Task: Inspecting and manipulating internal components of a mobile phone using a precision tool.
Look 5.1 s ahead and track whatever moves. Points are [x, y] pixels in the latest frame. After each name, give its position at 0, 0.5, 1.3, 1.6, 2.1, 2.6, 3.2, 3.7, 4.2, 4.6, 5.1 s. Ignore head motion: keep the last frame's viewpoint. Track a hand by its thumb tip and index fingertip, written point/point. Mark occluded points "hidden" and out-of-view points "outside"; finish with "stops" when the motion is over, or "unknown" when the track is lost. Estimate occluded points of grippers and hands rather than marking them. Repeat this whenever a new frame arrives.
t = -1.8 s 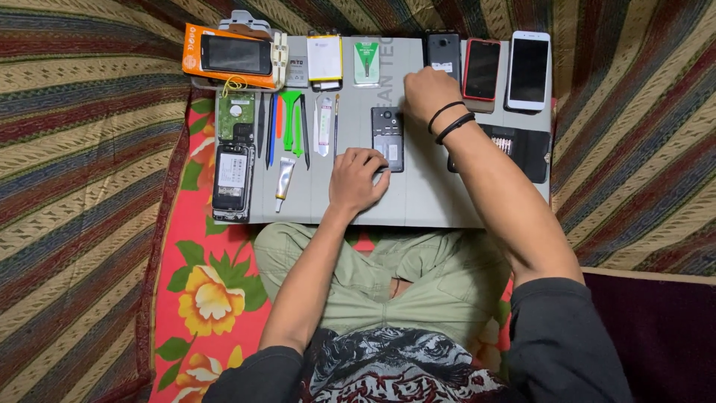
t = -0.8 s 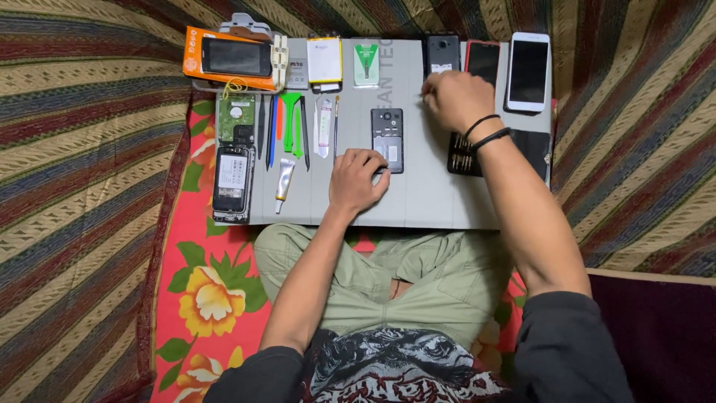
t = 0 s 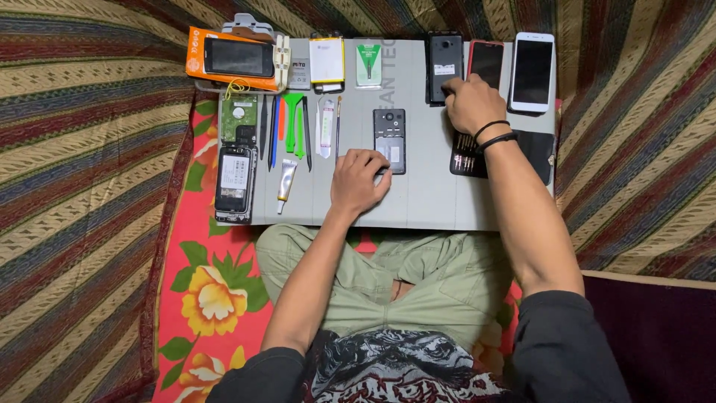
metal precision screwdriver: [449, 91] [460, 82] [406, 122] [399, 128] hidden hidden [382, 121] stops
thin small brush: [339, 128] [339, 128] [339, 128] [339, 128] [339, 128] [321, 130] stops
left hand: [387, 171]/[384, 165] [386, 171]/[384, 166] [391, 170]/[385, 169] [391, 170]/[386, 168] [391, 169]/[385, 168] [380, 161]/[370, 149] [372, 157]/[371, 153] stops
right hand: [454, 97]/[449, 86] [462, 89]/[464, 74] [410, 122]/[411, 121] [401, 127]/[406, 127] [401, 124]/[409, 127] [396, 117]/[400, 121] [385, 129]/[390, 108] [388, 127]/[393, 112] [395, 120]/[390, 107] [393, 124]/[391, 110] [385, 124]/[388, 110]

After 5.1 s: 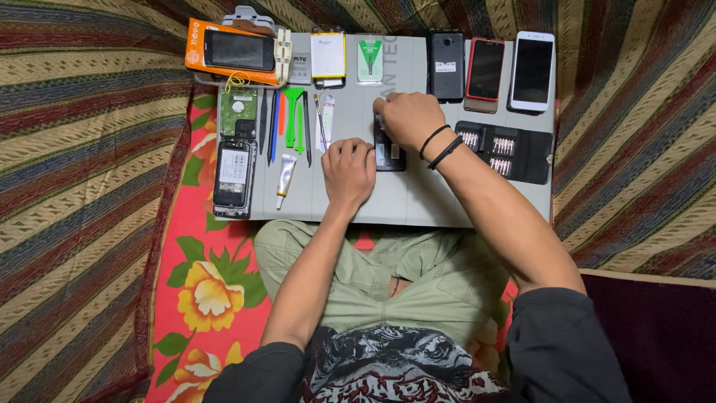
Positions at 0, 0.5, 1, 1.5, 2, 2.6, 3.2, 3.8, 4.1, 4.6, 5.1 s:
metal precision screwdriver: [386, 117] [389, 119] [392, 121] [403, 121] [400, 121] [398, 123] [399, 123] hidden hidden hidden hidden
right hand: [387, 119]/[390, 105] [399, 122]/[397, 107] [402, 118]/[399, 114] [407, 125]/[408, 124] [403, 125]/[407, 125] [404, 123]/[408, 125] [404, 123]/[407, 125] [397, 117]/[396, 115] [392, 113]/[389, 107] [395, 117]/[392, 106] [395, 119]/[393, 111]

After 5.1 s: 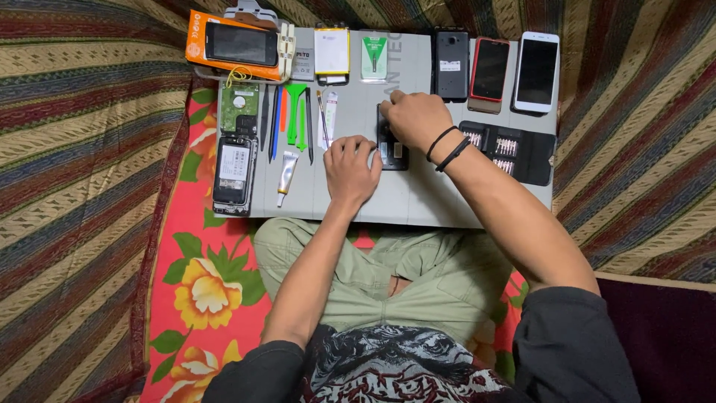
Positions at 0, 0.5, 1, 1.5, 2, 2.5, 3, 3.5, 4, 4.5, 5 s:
metal precision screwdriver: hidden [412, 113] [408, 117] [429, 141] [427, 145] [435, 144] [439, 151] [437, 135] [434, 133] [414, 122] [415, 119]
left hand: [377, 152]/[374, 148] [377, 152]/[373, 147] [377, 152]/[373, 147] [375, 153]/[383, 143] [390, 164]/[387, 154] [393, 164]/[385, 138] stops
right hand: [397, 118]/[395, 109] [416, 119]/[417, 114] [410, 118]/[410, 114] [429, 145]/[429, 137] [424, 146]/[424, 138] [433, 147]/[434, 139] [435, 155]/[437, 146] [437, 137]/[440, 138] [436, 132]/[437, 137] [423, 117]/[436, 113] [424, 117]/[431, 116]

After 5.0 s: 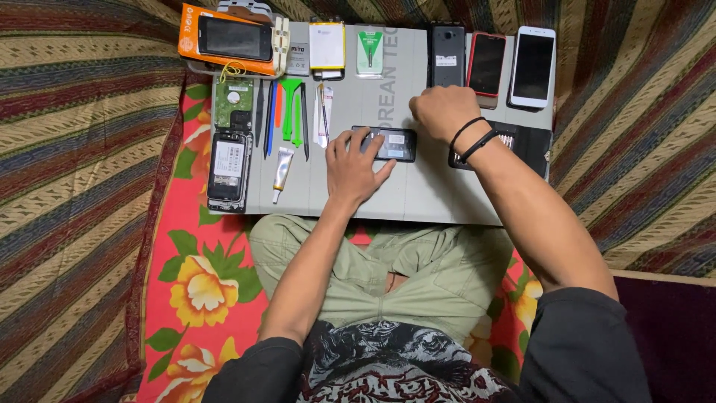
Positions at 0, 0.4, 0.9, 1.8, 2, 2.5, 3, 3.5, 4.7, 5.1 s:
metal precision screwdriver: [415, 116] [415, 113] [419, 113] [418, 118] [419, 118] [431, 119] [429, 143] [428, 154] [410, 143] [413, 147]
right hand: [425, 114]/[431, 113] [426, 116]/[425, 103] [428, 120]/[427, 104] [425, 124]/[423, 112] [427, 124]/[425, 115] [438, 121]/[437, 117] [432, 139]/[441, 142] [429, 152]/[439, 155] [420, 151]/[415, 138] [421, 152]/[423, 143]

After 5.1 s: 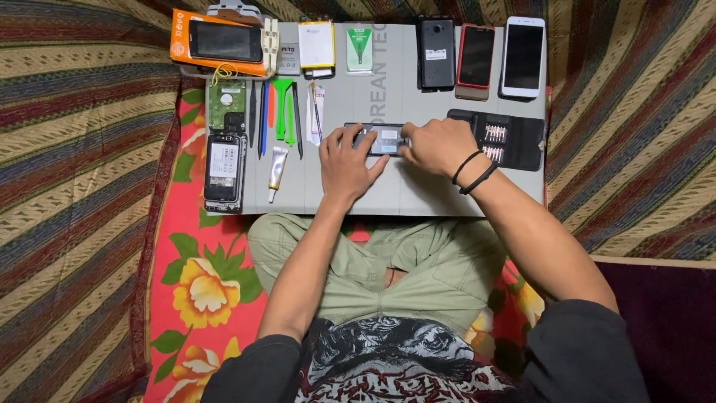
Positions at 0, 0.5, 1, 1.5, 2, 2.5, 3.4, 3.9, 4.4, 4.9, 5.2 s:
metal precision screwdriver: [406, 142] [404, 140] [407, 140] [405, 139] [407, 140] [405, 139] [411, 138] [423, 143] [456, 81] [449, 85] [446, 84]
left hand: [387, 155]/[375, 134] [387, 155]/[375, 134] [372, 151]/[375, 134] stops
right hand: [413, 148]/[416, 138] [410, 149]/[412, 129] [407, 155]/[409, 128] [411, 147]/[413, 132] [419, 147]/[415, 134] [417, 148]/[411, 133] [422, 143]/[421, 133] [433, 147]/[428, 139] [456, 88]/[457, 81] [455, 90]/[448, 82] [454, 87]/[444, 80]

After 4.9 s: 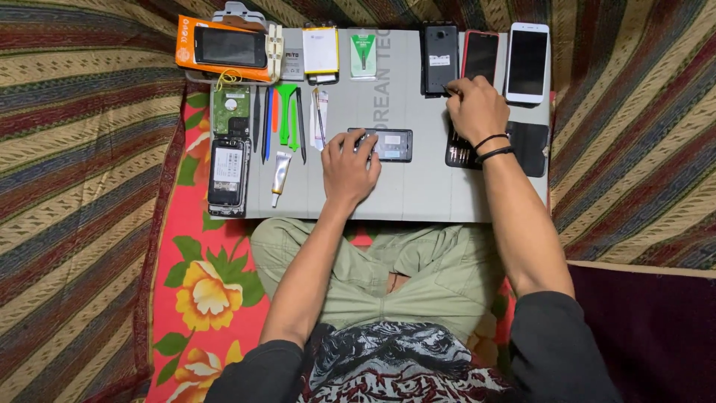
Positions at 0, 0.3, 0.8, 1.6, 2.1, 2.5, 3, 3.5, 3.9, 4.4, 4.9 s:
metal precision screwdriver: [452, 92] [449, 91] [459, 80] [412, 153] [409, 149] [409, 146] [402, 141] [391, 132] [392, 134] [395, 135] [400, 134]
left hand: [375, 154]/[375, 138] [375, 154]/[375, 138] [373, 155]/[372, 135] [382, 163]/[377, 140] [388, 160]/[370, 141] stops
right hand: [458, 96]/[451, 89] [457, 93]/[447, 87] [463, 91]/[461, 72] [414, 154]/[418, 155] [413, 148]/[418, 149] [414, 146]/[420, 148] [416, 137]/[423, 142] [403, 135]/[401, 131] [408, 135]/[397, 123] [403, 138]/[396, 121] [411, 139]/[416, 132]

